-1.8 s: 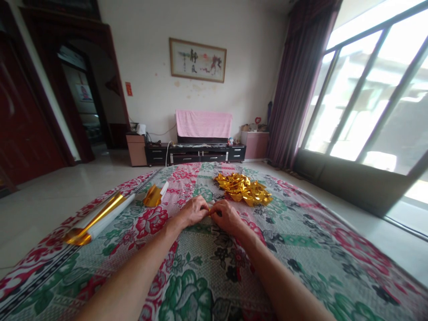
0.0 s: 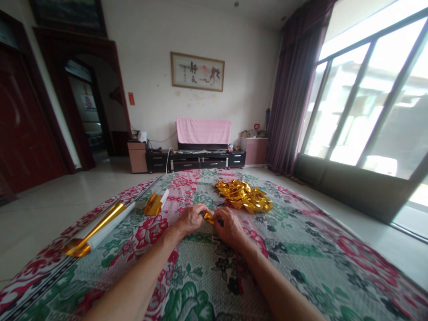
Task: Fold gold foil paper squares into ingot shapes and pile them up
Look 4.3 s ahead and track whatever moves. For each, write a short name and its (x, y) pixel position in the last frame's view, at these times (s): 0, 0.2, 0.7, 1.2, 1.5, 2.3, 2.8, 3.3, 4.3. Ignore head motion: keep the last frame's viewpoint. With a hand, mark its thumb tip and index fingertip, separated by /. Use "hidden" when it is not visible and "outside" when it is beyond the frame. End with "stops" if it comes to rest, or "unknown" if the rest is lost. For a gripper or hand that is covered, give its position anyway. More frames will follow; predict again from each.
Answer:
small gold foil paper piece: (209, 218) (207, 217) (206, 223) (209, 223) (209, 222) (207, 226) (209, 227) (210, 225) (209, 220)
left hand: (199, 215)/(210, 213) (200, 211)/(208, 203) (203, 212)/(207, 204) (199, 217)/(207, 212) (202, 216)/(209, 209) (201, 226)/(205, 224) (205, 227)/(207, 227) (205, 224)/(207, 227) (202, 219)/(207, 220)
right hand: (219, 223)/(213, 221) (218, 223)/(212, 224) (219, 226)/(214, 228) (218, 223)/(215, 223) (218, 222)/(214, 218) (219, 223)/(213, 227) (221, 227)/(213, 229) (220, 227)/(213, 228) (217, 221)/(213, 222)

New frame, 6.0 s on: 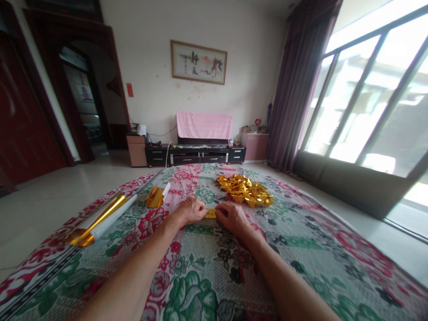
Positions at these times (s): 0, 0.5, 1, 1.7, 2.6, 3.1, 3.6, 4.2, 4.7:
small gold foil paper piece: (211, 214) (211, 214) (210, 214) (211, 211) (213, 213) (213, 214) (213, 214) (214, 216) (217, 201)
left hand: (206, 211)/(201, 217) (206, 212)/(202, 216) (206, 214)/(208, 214) (205, 208)/(206, 213) (211, 209)/(213, 212) (210, 211)/(213, 212) (206, 214)/(215, 212) (213, 213)/(213, 215) (207, 201)/(208, 200)
right hand: (219, 212)/(216, 213) (219, 213)/(217, 215) (218, 213)/(215, 218) (220, 210)/(216, 215) (218, 210)/(216, 215) (220, 209)/(217, 217) (221, 211)/(214, 214) (220, 212)/(212, 215) (226, 203)/(219, 202)

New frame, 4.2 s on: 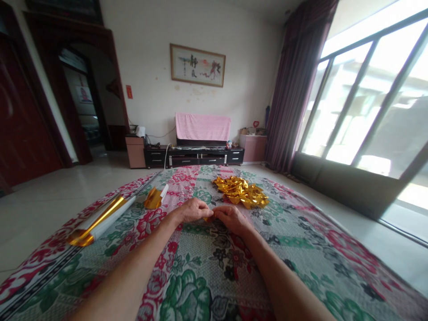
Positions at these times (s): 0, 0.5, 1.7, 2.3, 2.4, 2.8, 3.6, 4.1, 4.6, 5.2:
small gold foil paper piece: (211, 217) (213, 203) stops
left hand: (210, 213)/(209, 216) (204, 203)/(205, 201) (210, 203)/(208, 201) (210, 206)/(211, 204) (210, 207)/(212, 204) (211, 207)/(213, 203) (213, 205)/(214, 201) (210, 204)/(212, 201) stops
right hand: (216, 213)/(208, 216) (222, 204)/(215, 203) (216, 206)/(211, 203) (217, 207)/(212, 204) (217, 207)/(212, 205) (217, 208)/(212, 206) (212, 206)/(213, 207) (214, 205)/(215, 202) stops

